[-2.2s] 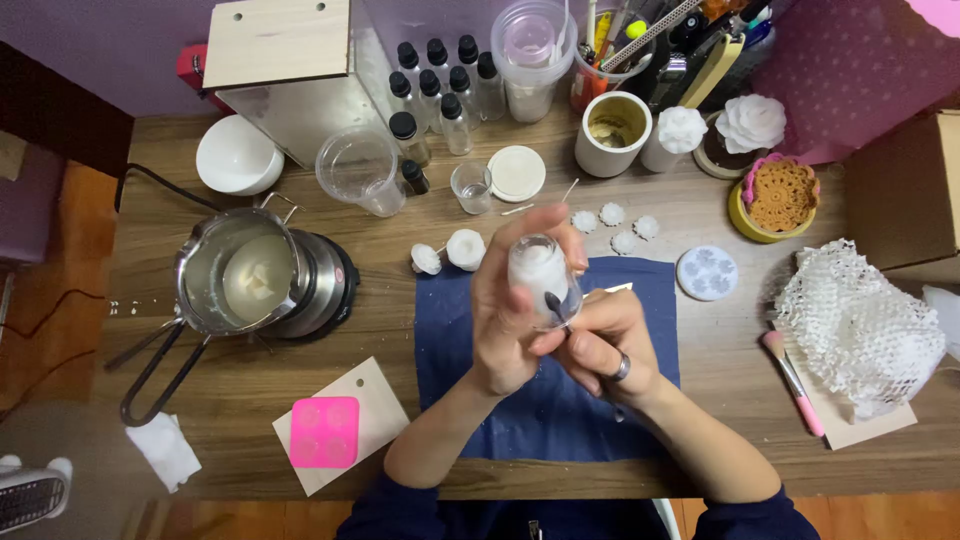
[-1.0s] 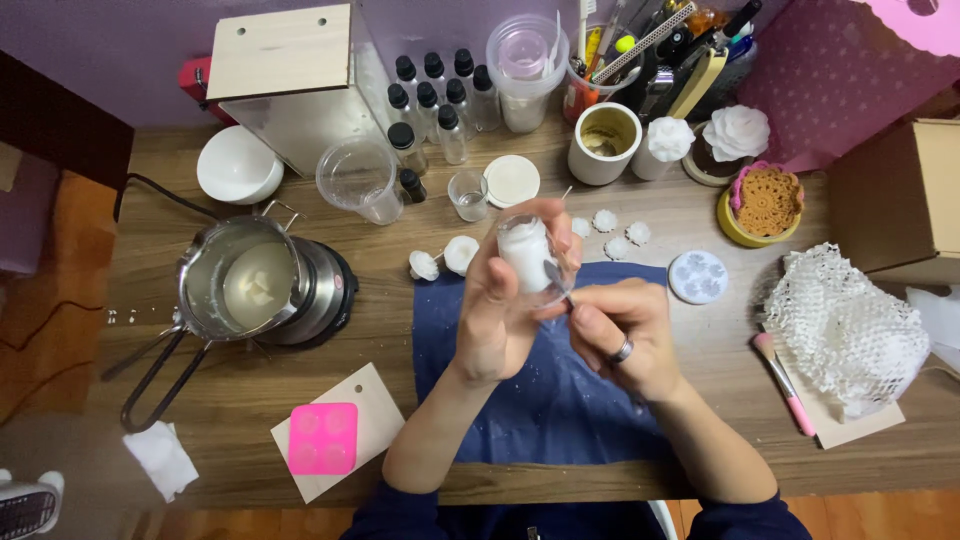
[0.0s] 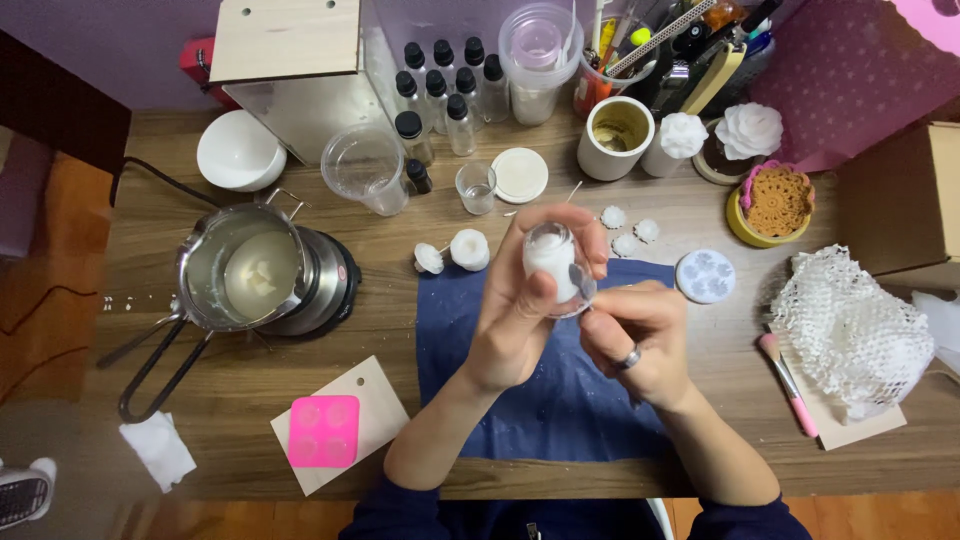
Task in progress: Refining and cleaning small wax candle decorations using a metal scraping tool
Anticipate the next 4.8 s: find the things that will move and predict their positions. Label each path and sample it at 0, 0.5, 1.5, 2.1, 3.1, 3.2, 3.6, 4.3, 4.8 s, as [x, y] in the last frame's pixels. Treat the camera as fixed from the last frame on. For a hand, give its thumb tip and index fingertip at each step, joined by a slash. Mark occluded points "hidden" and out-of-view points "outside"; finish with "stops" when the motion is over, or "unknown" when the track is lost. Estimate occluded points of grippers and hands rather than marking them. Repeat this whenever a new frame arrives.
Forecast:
clear shot glass: [557, 270] [558, 271] [551, 269] [558, 289] [569, 266] [564, 261] [558, 258] [533, 255] [542, 250]
white cylindrical wax piece: [552, 266] [553, 267] [548, 266] [558, 281] [564, 258] [560, 255] [557, 254] [528, 251] [539, 247]
metal scraping tool: [609, 348] [613, 367] [601, 335] [597, 357] [604, 352] [604, 337] [613, 354] [604, 345] [586, 332]
left hand: [545, 274]/[586, 205] [516, 259]/[589, 206] [518, 263]/[577, 199] [528, 269]/[592, 198] [556, 278]/[588, 211] [557, 274]/[580, 208] [529, 256]/[590, 197] [499, 256]/[555, 204] [513, 260]/[564, 195]
right hand: [581, 315]/[566, 322] [602, 323]/[559, 342] [570, 320]/[562, 308] [566, 348]/[550, 327] [585, 334]/[549, 321] [580, 321]/[571, 315] [601, 325]/[551, 325] [587, 318]/[549, 338] [573, 321]/[548, 301]

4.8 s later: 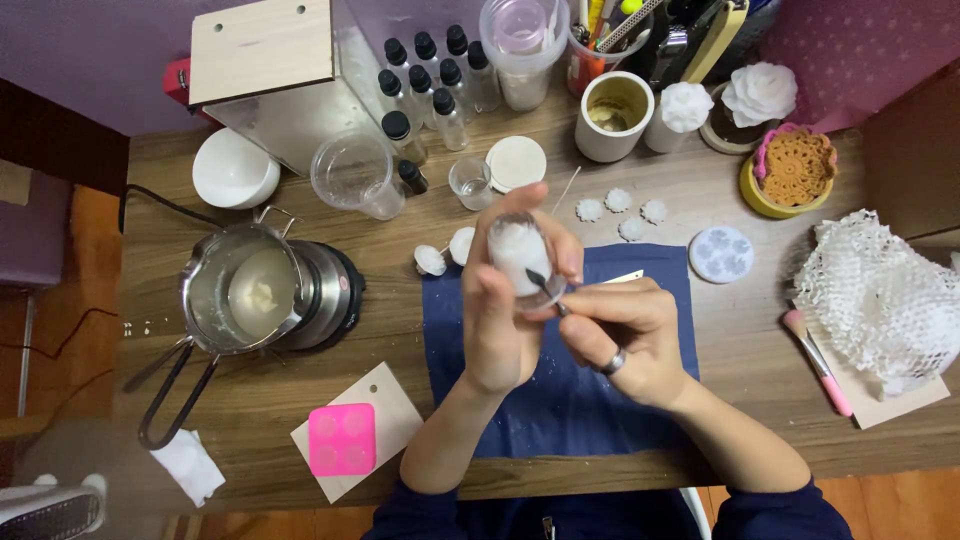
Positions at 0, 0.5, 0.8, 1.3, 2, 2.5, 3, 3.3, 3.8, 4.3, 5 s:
clear shot glass: [523, 260] [536, 268] [522, 270] [544, 272] [547, 265] [518, 258] [552, 265] [512, 263] [550, 265] [510, 255] [542, 272]
white cylindrical wax piece: [521, 256] [532, 264] [519, 266] [541, 267] [544, 259] [514, 252] [549, 261] [508, 257] [547, 259] [505, 249] [537, 266]
metal scraping tool: [585, 336] [593, 349] [581, 335] [588, 352] [580, 352] [562, 345] [579, 345] [551, 340] [574, 342] [547, 329] [582, 336]
left hand: [490, 275]/[545, 195] [506, 280]/[568, 207] [490, 274]/[545, 207] [510, 280]/[581, 208] [506, 268]/[572, 195] [486, 268]/[526, 191] [523, 275]/[568, 197] [490, 280]/[518, 198] [528, 289]/[548, 194] [493, 274]/[514, 188] [532, 294]/[560, 208]
right hand: [569, 325]/[543, 305] [573, 326]/[552, 339] [560, 313]/[538, 315] [571, 335]/[548, 324] [570, 332]/[546, 339] [549, 320]/[520, 324] [572, 321]/[542, 327] [535, 318]/[526, 355] [563, 317]/[540, 322] [537, 314]/[516, 321] [564, 318]/[550, 323]

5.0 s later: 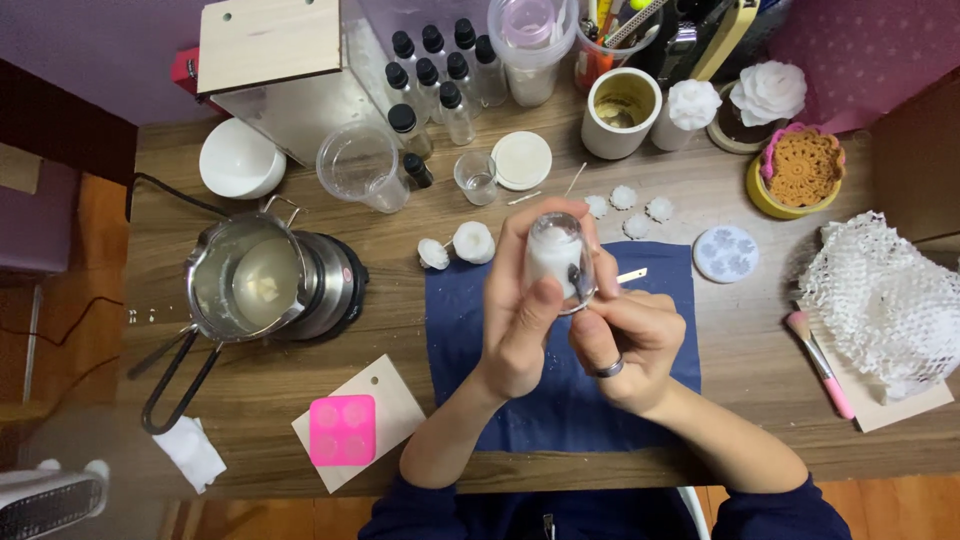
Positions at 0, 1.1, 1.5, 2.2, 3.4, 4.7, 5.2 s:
clear shot glass: [559, 262] [544, 230] [527, 223] [565, 229] [581, 235] [512, 256] [514, 222]
white cylindrical wax piece: [555, 256] [538, 225] [523, 222] [560, 225] [575, 231] [510, 252] [512, 221]
metal scraping tool: [595, 330] [585, 309] [578, 299] [596, 299] [597, 315] [571, 335] [636, 310]
left hand: [551, 284]/[579, 199] [541, 245]/[543, 157] [498, 231]/[530, 155] [536, 246]/[561, 161] [567, 265]/[576, 169] [461, 252]/[499, 183] [467, 194]/[522, 188]
right hand: [578, 312]/[563, 316] [570, 280]/[550, 300] [561, 277]/[543, 304] [578, 277]/[556, 291] [585, 296]/[567, 311] [546, 312]/[532, 333] [755, 330]/[690, 294]

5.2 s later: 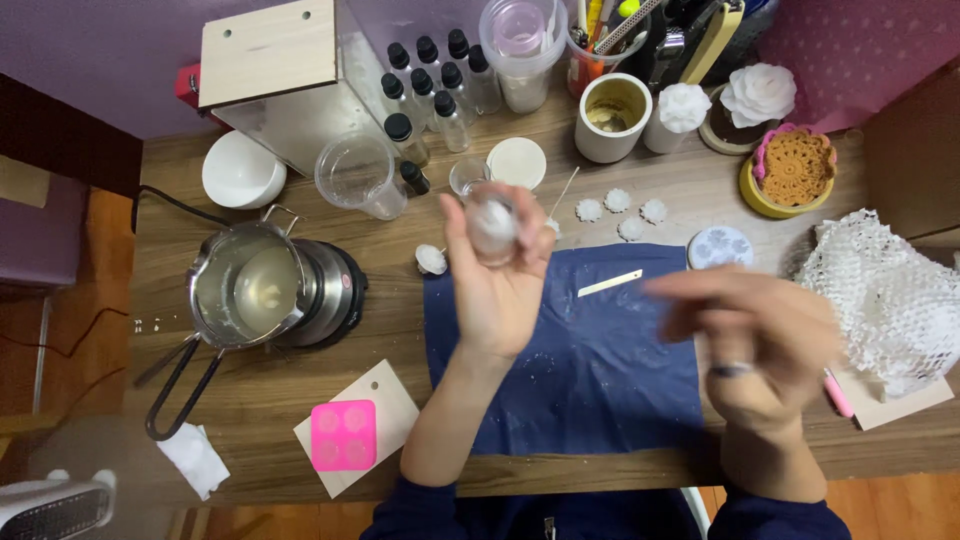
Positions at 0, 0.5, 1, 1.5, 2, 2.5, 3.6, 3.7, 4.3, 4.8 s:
clear shot glass: [494, 225] [561, 248] [585, 252] [554, 266] [544, 268] [578, 212] [480, 215] [479, 213] [499, 245] [500, 270]
white cylindrical wax piece: [492, 224] [561, 247] [582, 251] [549, 265] [538, 267] [578, 212] [479, 216] [478, 216] [499, 247] [503, 270]
metal scraping tool: [610, 308] [678, 280] [637, 293] [601, 304] [595, 307] [694, 213] [652, 303] [651, 394] [605, 388] [587, 397]
left hand: [448, 199]/[500, 192] [548, 208]/[564, 209] [531, 199]/[593, 171] [539, 205]/[584, 188] [534, 210]/[566, 203] [552, 202]/[598, 186] [446, 204]/[501, 174] [446, 210]/[495, 169] [461, 240]/[514, 187] [476, 269]/[526, 220]
right hand: [717, 323]/[662, 291] [576, 287]/[611, 222] [553, 285]/[568, 227] [540, 287]/[542, 236] [530, 291]/[534, 248] [628, 227]/[666, 152] [654, 314]/[612, 312] [582, 388]/[555, 328] [557, 365]/[559, 362] [565, 364]/[539, 362]

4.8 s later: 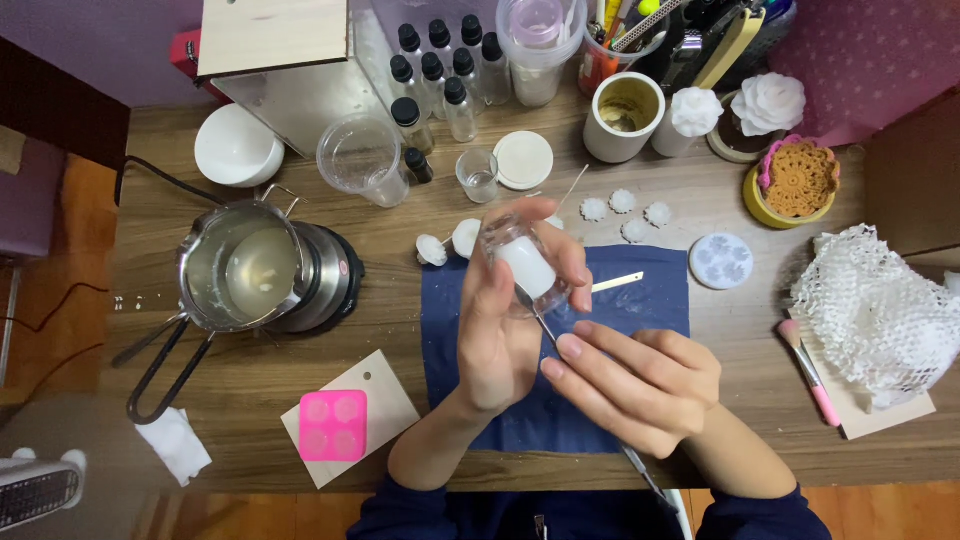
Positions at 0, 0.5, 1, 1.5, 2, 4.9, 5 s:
clear shot glass: [523, 267] [512, 279] [483, 244] [593, 238] hidden [557, 357] [557, 357]
white cylindrical wax piece: [526, 267] [516, 281] [512, 292] hidden hidden [452, 221] [515, 236]
metal scraping tool: [600, 401] [597, 409] [585, 408] [659, 294] [638, 281] [600, 313] [628, 324]
left hand: [500, 264]/[552, 216] [471, 287]/[524, 220] [456, 226]/[500, 205] [613, 256]/[610, 183] [540, 287]/[538, 242] [461, 151]/[467, 165] [531, 226]/[518, 176]
right hand: [578, 366]/[552, 362] [585, 374]/[558, 377] [567, 375]/[537, 379] [574, 327]/[599, 208] [581, 276]/[587, 228] [596, 283]/[600, 236] [598, 290]/[612, 229]

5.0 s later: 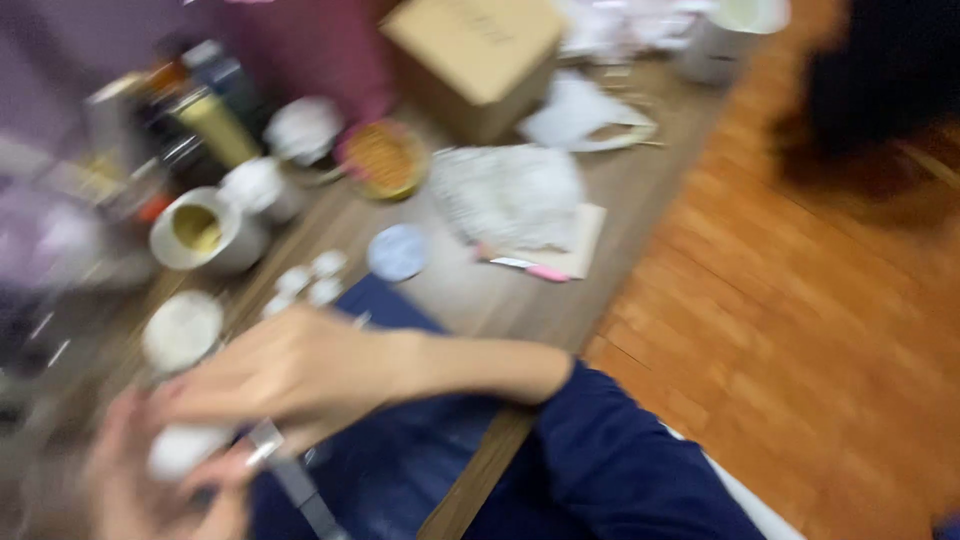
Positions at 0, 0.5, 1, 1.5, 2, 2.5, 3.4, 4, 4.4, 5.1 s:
white cylindrical wax piece: [185, 449] [164, 518] outside outside outside outside outside outside outside outside
metal scraping tool: [278, 462] [264, 468] hidden hidden hidden [313, 329] [307, 508] outside outside outside
left hand: [177, 437]/[139, 399] [195, 476]/[173, 483] [157, 526]/outside [110, 531]/outside outside [200, 514]/outside outside outside outside outside
right hand: [210, 479]/[164, 429] [222, 481]/[205, 461] [284, 470]/[277, 465] [258, 432]/[277, 426] [216, 384]/[226, 376] [292, 380]/[300, 351] outside/[291, 517] outside outside outside

